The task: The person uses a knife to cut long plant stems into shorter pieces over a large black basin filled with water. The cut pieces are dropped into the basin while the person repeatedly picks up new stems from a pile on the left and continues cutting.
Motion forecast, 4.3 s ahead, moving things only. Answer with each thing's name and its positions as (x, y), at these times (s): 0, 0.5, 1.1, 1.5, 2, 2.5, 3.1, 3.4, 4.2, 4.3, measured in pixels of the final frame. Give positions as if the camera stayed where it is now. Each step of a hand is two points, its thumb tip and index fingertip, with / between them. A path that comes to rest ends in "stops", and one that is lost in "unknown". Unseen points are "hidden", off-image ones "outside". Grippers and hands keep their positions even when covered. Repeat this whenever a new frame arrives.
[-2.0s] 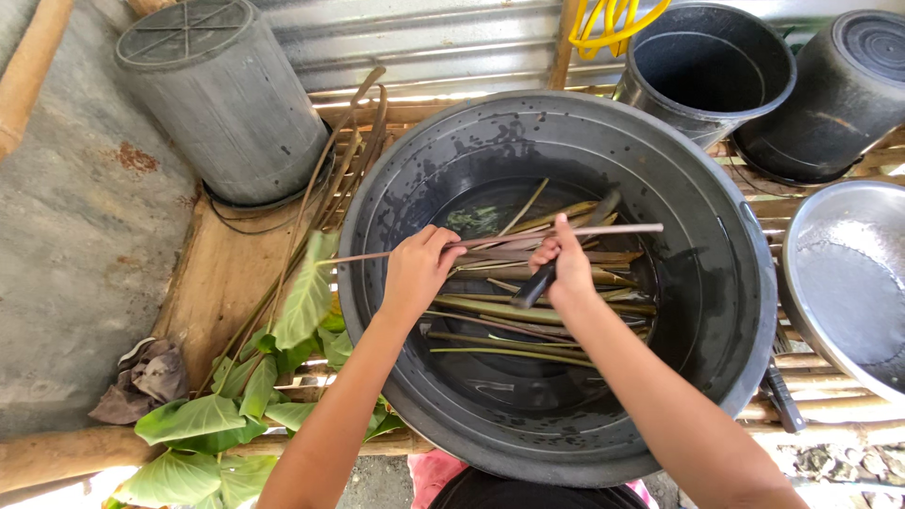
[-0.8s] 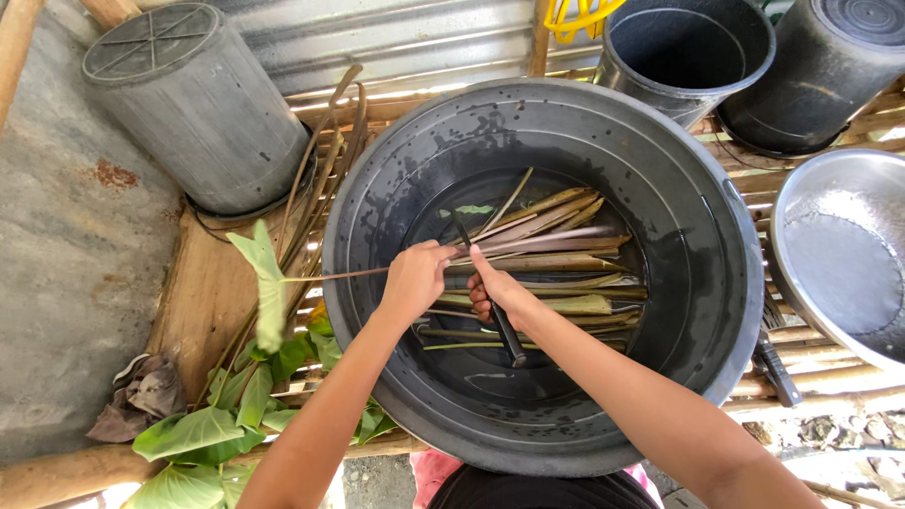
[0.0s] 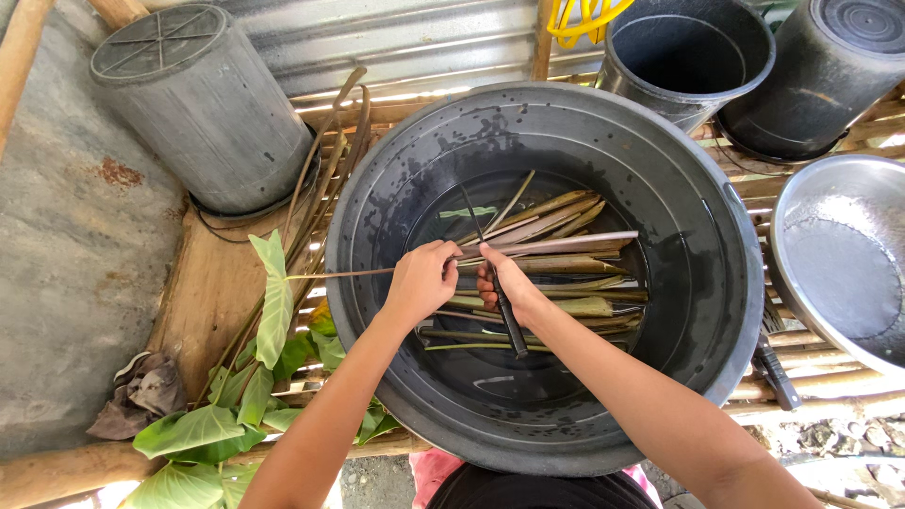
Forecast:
black-handled knife: (493, 276) (493, 277) (489, 274) (495, 280) (543, 252) (536, 241) (497, 275) (481, 273) stops
thin taro stem with small green leaf: (421, 264) (421, 264) (420, 261) (363, 268) (414, 232) (503, 230) (470, 244) (456, 260) (449, 267) (450, 266)
left hand: (453, 264)/(456, 259) (453, 263)/(455, 258) (461, 259)/(465, 252) (452, 257)/(467, 239) (422, 233)/(420, 235) (461, 260)/(454, 255) (467, 254)/(466, 269) (464, 265)/(465, 274) (464, 262)/(442, 277) (465, 261)/(441, 277)
right hand: (484, 244)/(486, 274) (484, 242)/(491, 277) (493, 240)/(484, 275) (484, 239)/(484, 276) (565, 193)/(547, 228) (522, 209)/(521, 209) (486, 231)/(478, 270) (476, 248)/(474, 281) (473, 249)/(483, 280) (473, 249)/(484, 281)

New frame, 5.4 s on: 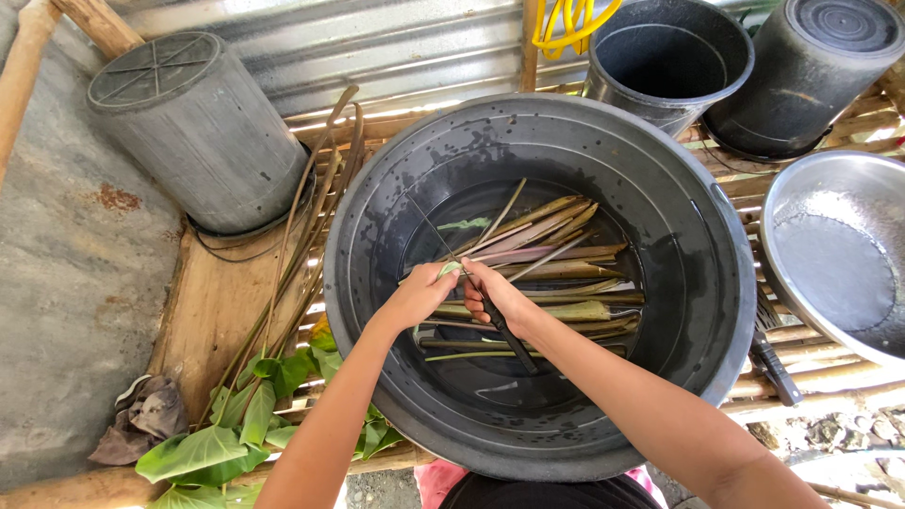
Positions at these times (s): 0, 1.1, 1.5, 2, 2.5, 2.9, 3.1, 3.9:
black-handled knife: (471, 280) (435, 297) (453, 288) (442, 307) (458, 321) (465, 301) (467, 297) (495, 296)
long taro stem with green leaf: hidden hidden (292, 294) (259, 298) (329, 313) (366, 288) (373, 290) (408, 259)
left hand: (455, 273)/(448, 287) (309, 307)/(295, 305) (295, 285)/(292, 281) (250, 301)/(256, 287) (311, 330)/(321, 318) (379, 286)/(381, 270) (394, 288)/(401, 284) (461, 252)/(456, 254)
right hand: (466, 257)/(481, 294) (416, 271)/(402, 297) (448, 275)/(428, 272) (432, 281)/(423, 297) (444, 302)/(440, 310) (454, 300)/(453, 296) (461, 297)/(456, 291) (498, 319)/(494, 268)

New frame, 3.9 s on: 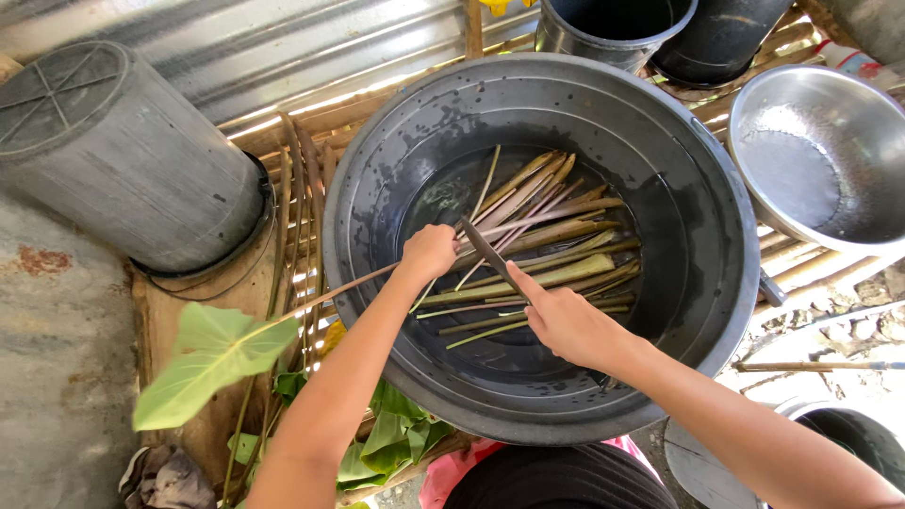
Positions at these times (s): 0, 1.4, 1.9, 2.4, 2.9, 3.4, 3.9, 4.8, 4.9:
black-handled knife: (520, 287) (536, 220) (573, 161) (653, 145) (486, 268) (480, 270) (478, 277) (460, 288) (448, 295)
long taro stem with green leaf: (403, 263) (408, 289) (416, 265) (485, 210) (462, 254) (453, 267) (450, 270) (423, 292) hidden
left hand: (458, 244)/(451, 247) (475, 258)/(471, 242) (485, 240)/(479, 220) (423, 277)/(406, 257) (457, 261)/(454, 261) (460, 275)/(459, 268) (461, 275)/(457, 276) (441, 290)/(435, 286) (401, 289)/(385, 286)
right hand: (529, 311)/(512, 258) (511, 224)/(516, 223) (565, 170)/(561, 165) (649, 136)/(645, 137) (485, 247)/(485, 277) (473, 254)/(488, 290) (473, 258)/(491, 293) (481, 256)/(486, 313) (473, 257)/(474, 318)

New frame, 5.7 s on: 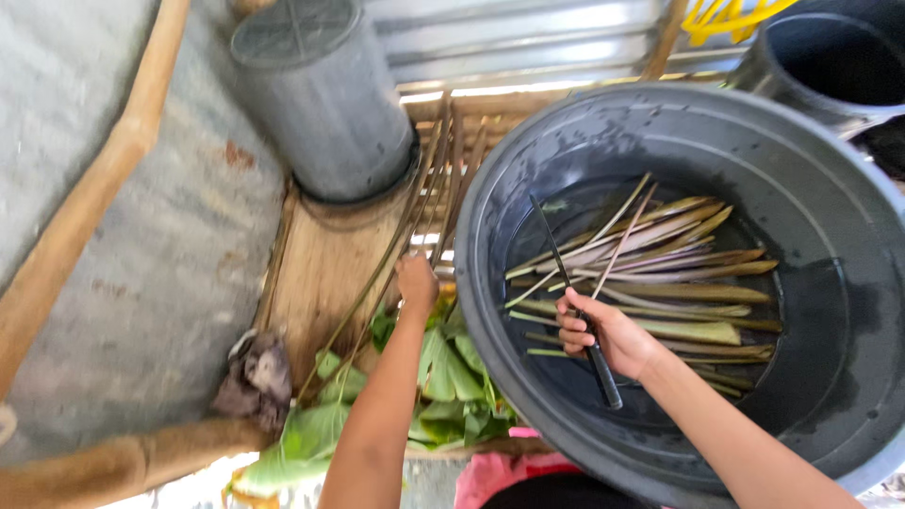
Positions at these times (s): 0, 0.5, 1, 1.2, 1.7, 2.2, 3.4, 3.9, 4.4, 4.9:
black-handled knife: (575, 304) (590, 295) (592, 320) (653, 348) (635, 305) (603, 279) (633, 271) (610, 276) (612, 259) (782, 201)
long taro stem with broad green leaf: (417, 271) (407, 242) (473, 249) (463, 249) (415, 256) (430, 252) (492, 246) (498, 244) (510, 250) (582, 233)
left hand: (427, 267)/(425, 257) (419, 217)/(418, 217) (528, 229)/(531, 225) (531, 236)/(539, 229) (564, 245)/(555, 247) (567, 240)/(565, 241) (554, 244)/(554, 241) (571, 244)/(571, 245) (587, 254)/(597, 252) (608, 244)/(606, 235)
right hand: (572, 293)/(568, 316) (584, 287)/(579, 307) (582, 310)/(569, 313) (644, 356)/(639, 315) (631, 328)/(629, 274) (598, 293)/(602, 249) (625, 302)/(642, 239) (611, 309)/(618, 252) (604, 278)/(633, 247) (739, 218)/(751, 212)

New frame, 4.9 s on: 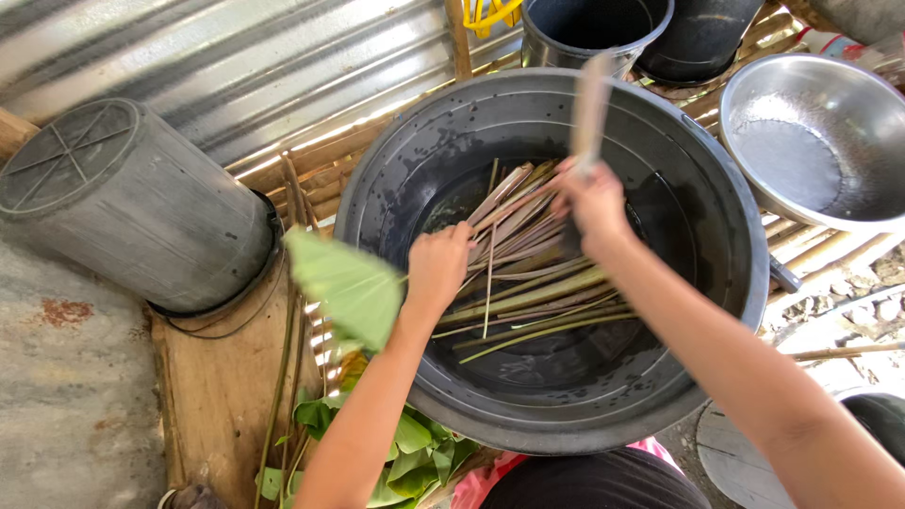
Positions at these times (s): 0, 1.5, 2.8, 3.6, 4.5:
black-handled knife: (583, 156) (503, 258) (504, 260) (505, 256) (469, 292)
long taro stem with broad green leaf: (445, 243) (475, 255) (454, 270) (445, 267) hidden
left hand: (470, 244)/(464, 238) (483, 262)/(477, 241) (492, 254)/(485, 244) (478, 251)/(478, 241) (342, 350)/(338, 344)
right hand: (560, 180)/(566, 172) (499, 236)/(514, 270) (503, 243)/(511, 275) (501, 236)/(523, 276) (462, 286)/(461, 303)

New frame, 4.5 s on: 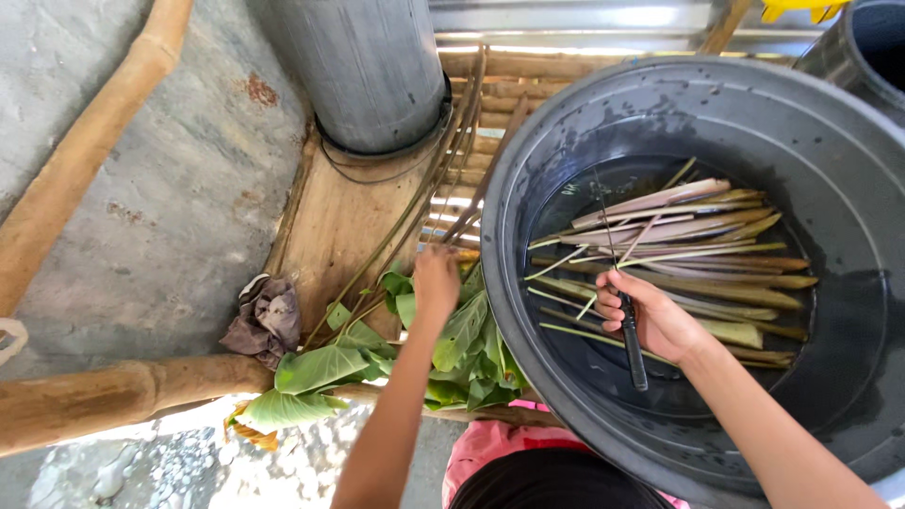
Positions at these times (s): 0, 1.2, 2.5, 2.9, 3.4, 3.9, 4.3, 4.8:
black-handled knife: (618, 283) (764, 276) (664, 263) (751, 250) (656, 259) (630, 270) (624, 275) (621, 275)
taro stem with yellow-orange leaf: (445, 243) (523, 196) (534, 244) (523, 251) (497, 214) (504, 222) (515, 225) (515, 224)
left hand: (451, 262)/(451, 255) (552, 202)/(552, 199) (623, 244)/(635, 233) (638, 250)/(645, 229) (612, 244)/(620, 216) (591, 234)/(591, 230) (598, 251)/(606, 245) (606, 254)/(609, 254)
right hand: (615, 274)/(602, 288) (731, 271)/(742, 268) (654, 269)/(671, 258) (731, 242)/(751, 244) (651, 279)/(658, 261) (621, 289)/(646, 234) (619, 304)/(637, 252) (616, 293)/(637, 254)

